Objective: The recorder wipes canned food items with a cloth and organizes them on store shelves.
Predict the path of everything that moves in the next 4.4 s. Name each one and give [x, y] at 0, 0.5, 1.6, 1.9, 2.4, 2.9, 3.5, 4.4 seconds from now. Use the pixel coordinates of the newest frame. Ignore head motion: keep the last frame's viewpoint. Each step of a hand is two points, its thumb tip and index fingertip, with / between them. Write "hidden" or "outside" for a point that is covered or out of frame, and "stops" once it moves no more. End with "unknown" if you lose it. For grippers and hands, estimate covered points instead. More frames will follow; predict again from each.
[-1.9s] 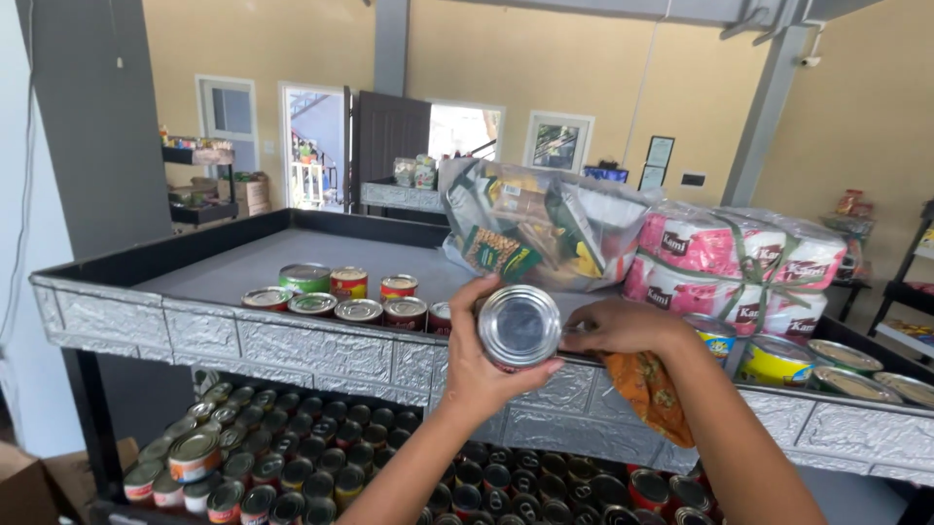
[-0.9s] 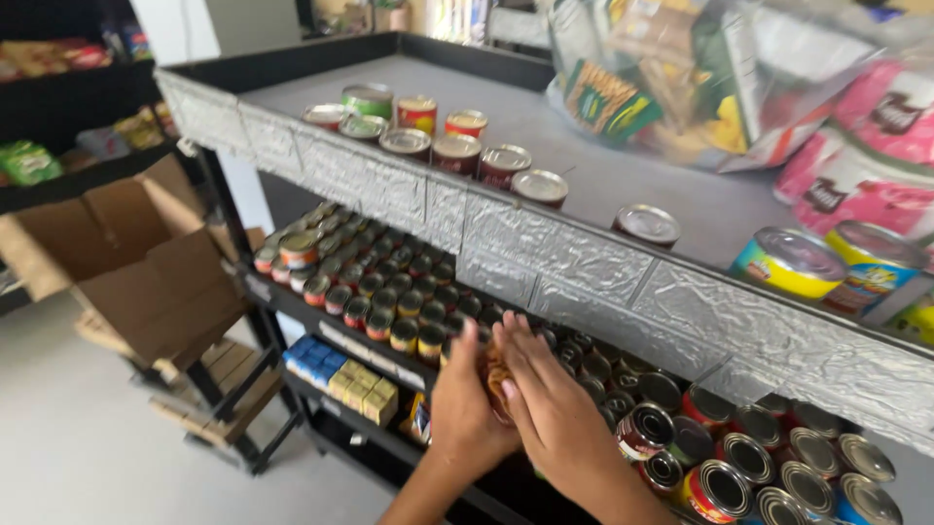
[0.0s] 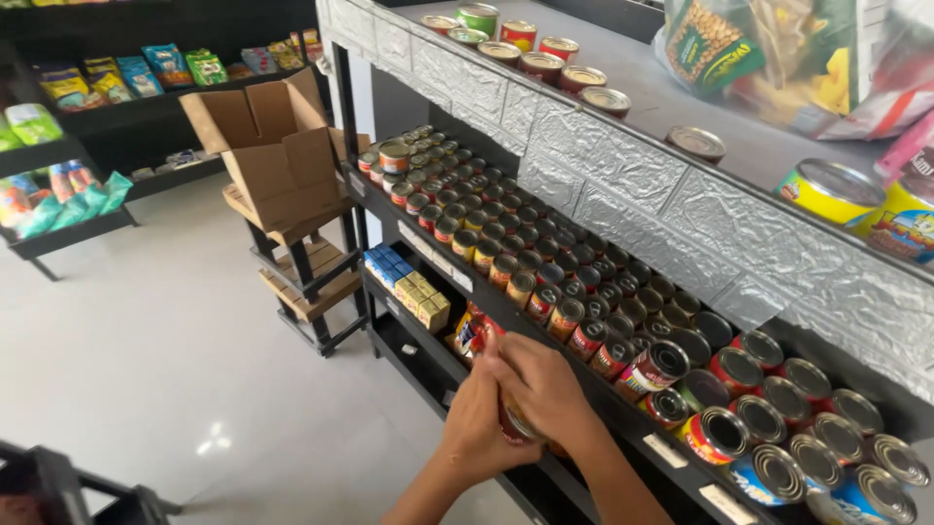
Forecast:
orange cloth: [494, 397] [455, 502] outside outside outside outside outside outside
large brown and white can: [514, 416] [423, 470] outside outside outside outside outside [863, 522]
left hand: [542, 436]/[490, 334] [393, 462]/[429, 464] outside outside outside [734, 511]/outside outside outside/[892, 493]
right hand: [494, 353]/[494, 346] outside outside outside outside outside outside outside

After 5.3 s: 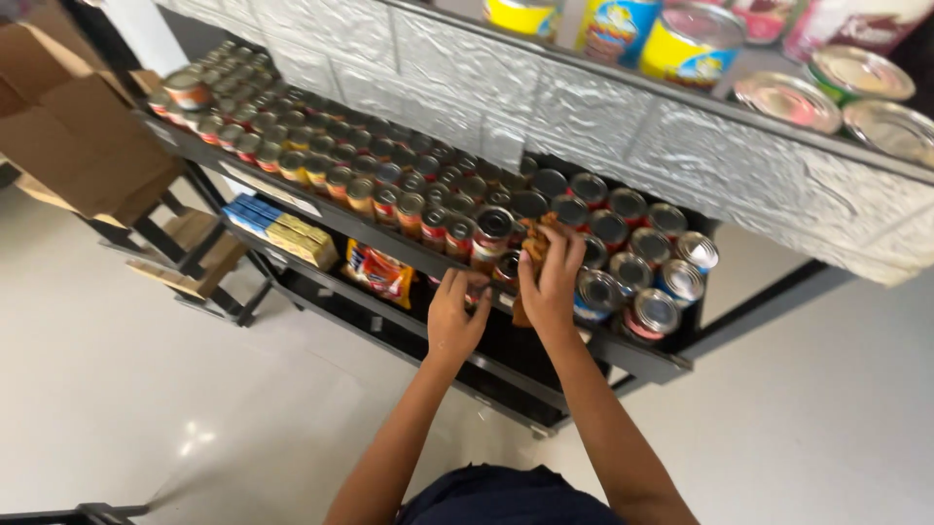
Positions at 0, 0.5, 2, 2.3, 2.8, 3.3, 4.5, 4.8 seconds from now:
orange cloth: [531, 262] [484, 220] [573, 374] [639, 408] [628, 462] [568, 351] outside outside
small brown and white can: [492, 233] hidden [543, 386] [612, 428] [622, 408] [528, 292] [480, 219] [480, 219]
yellow and blue creamer can: [521, 15] [521, 15] [521, 15] [521, 15] [521, 15] [521, 15] [521, 15] [518, 48]
left hand: [489, 292]/[482, 282] [479, 282]/[459, 247] [581, 405]/[550, 362] [643, 455]/[628, 407] [672, 433]/[632, 378] [557, 303]/[523, 269] [499, 6]/outside [527, 32]/outside
right hand: [524, 252]/[542, 228] [473, 228]/[493, 196] [570, 396]/[573, 358] [650, 406]/[644, 410] [654, 386]/[616, 384] [578, 315]/[573, 310] outside outside

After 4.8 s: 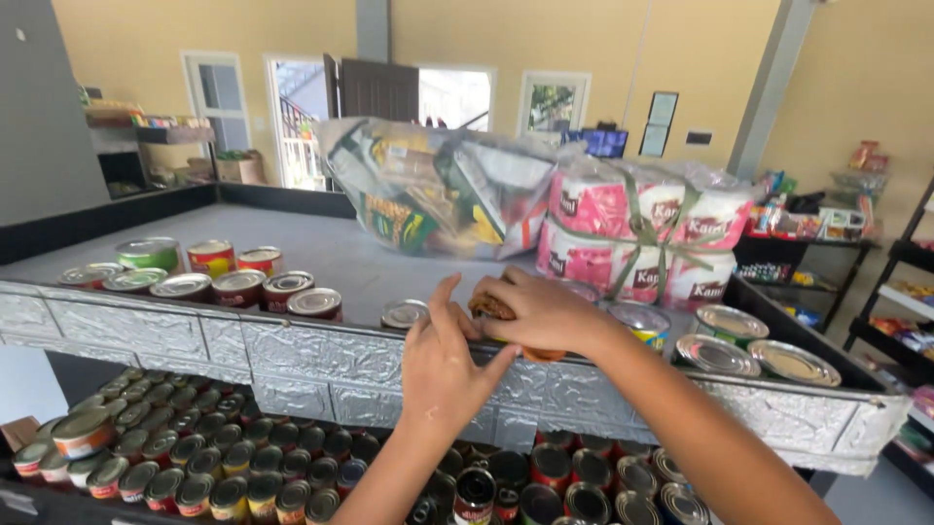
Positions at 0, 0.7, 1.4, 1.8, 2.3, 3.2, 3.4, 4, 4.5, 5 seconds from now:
orange cloth: [499, 311] [561, 418] outside outside outside outside outside outside outside outside
yellow and blue creamer can: [512, 358] [538, 448] outside outside outside outside outside outside outside [570, 521]
left hand: [512, 351]/[452, 276] [580, 455]/[548, 376] outside outside outside outside outside outside outside outside/[552, 489]
right hand: [482, 324]/[480, 301] [542, 452]/[547, 402] outside outside outside outside outside outside outside outside/[604, 514]

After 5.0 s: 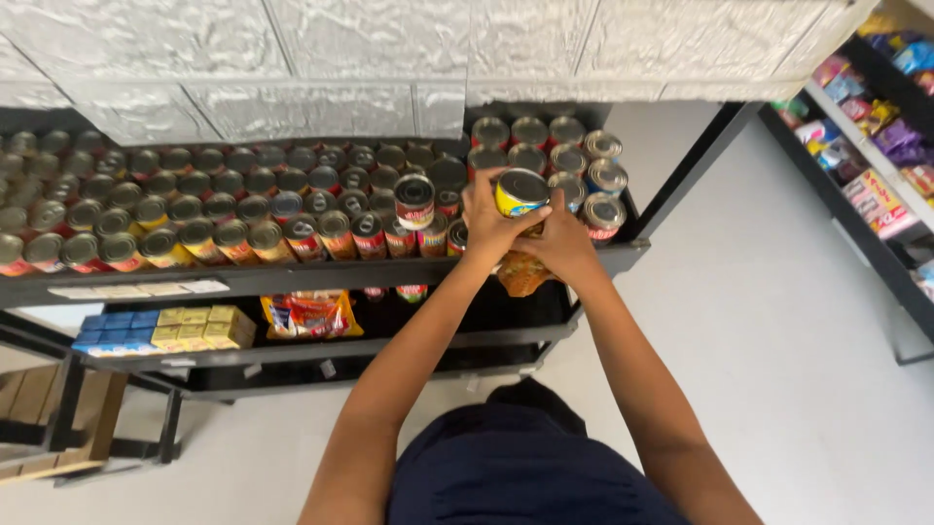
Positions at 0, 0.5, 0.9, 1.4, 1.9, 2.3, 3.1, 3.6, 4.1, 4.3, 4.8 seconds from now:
orange cloth: [521, 271] [512, 222] [549, 198] [677, 112] outside outside [530, 227] [510, 219] [498, 243] [489, 270] [489, 275]
yellow and blue creamer can: [521, 197] [501, 146] [500, 122] [524, 114] stops
yellow and blue creamer can: outside outside outside outside outside outside [515, 247] [523, 270] [498, 287] [452, 292] [463, 299]
left hand: [547, 212]/[504, 171] [515, 174]/[478, 151] [513, 154]/[504, 141] [595, 152]/[579, 122] outside outside [545, 250]/[503, 220] [544, 288]/[502, 245] [538, 295]/[493, 266] [470, 292]/[459, 280] [479, 291]/[450, 280]
right hand: [513, 242]/[552, 186] [505, 159]/[525, 139] [516, 137]/[521, 127] [649, 113]/[667, 134] outside outside [534, 245]/[513, 220] [511, 217]/[497, 207] [511, 247]/[491, 237] [499, 297]/[479, 271] [491, 270]/[475, 264]

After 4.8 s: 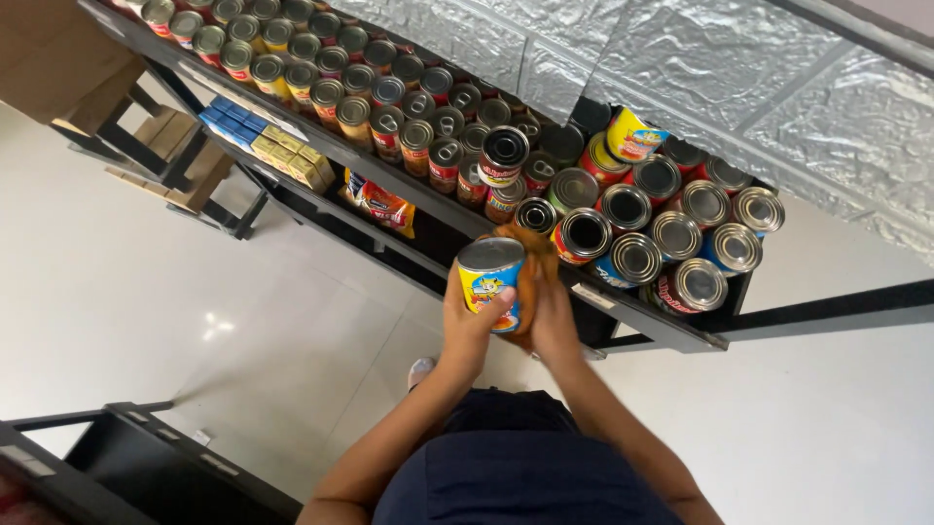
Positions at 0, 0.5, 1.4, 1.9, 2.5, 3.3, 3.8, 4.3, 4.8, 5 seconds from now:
orange cloth: [534, 277] [533, 319] [521, 342] [595, 328] [596, 326] [650, 298] [647, 263] [680, 259] [740, 250] outside
yellow and blue creamer can: [492, 284] [512, 292] [519, 283] [531, 295] [576, 289] [636, 196] [683, 184] [697, 143] stops
left hand: [507, 289]/[492, 260] [505, 290]/[529, 273] [471, 254]/[536, 269] [506, 275]/[532, 264] [554, 263]/[599, 251] [664, 195]/[629, 165] [671, 192]/[667, 150] [668, 179]/[670, 156] [669, 225]/[695, 196] [788, 15]/[818, 4]
right hand: [537, 274]/[531, 257] [530, 315]/[535, 278] [512, 355]/[503, 335] [603, 345]/[593, 304] [600, 329]/[615, 289] [659, 268]/[707, 240] [657, 207]/[728, 181] [665, 178]/[679, 163] [728, 220]/[729, 208] outside

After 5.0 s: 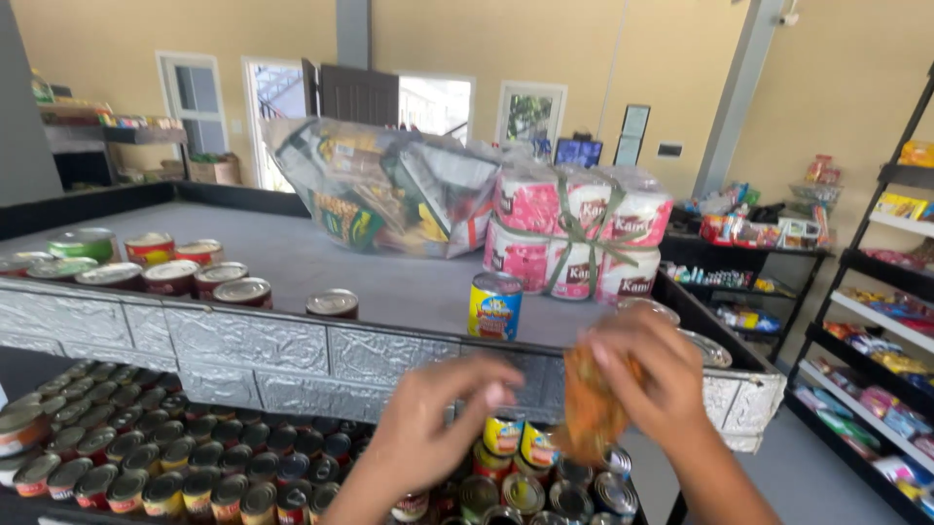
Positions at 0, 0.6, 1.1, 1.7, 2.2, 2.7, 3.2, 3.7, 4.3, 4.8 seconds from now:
orange cloth: [593, 401] [487, 288] [538, 316] outside outside outside outside outside outside outside
yellow and blue creamer can: [495, 308] [460, 294] [508, 301] [517, 477] outside outside outside outside outside outside
left hand: [500, 389]/[510, 380] [454, 279]/[447, 268] [522, 354]/[502, 260] outside outside outside outside outside outside outside
right hand: [594, 349]/[591, 340] [470, 309]/[475, 265] [520, 350]/[540, 264] outside outside/[509, 517] outside outside outside outside outside

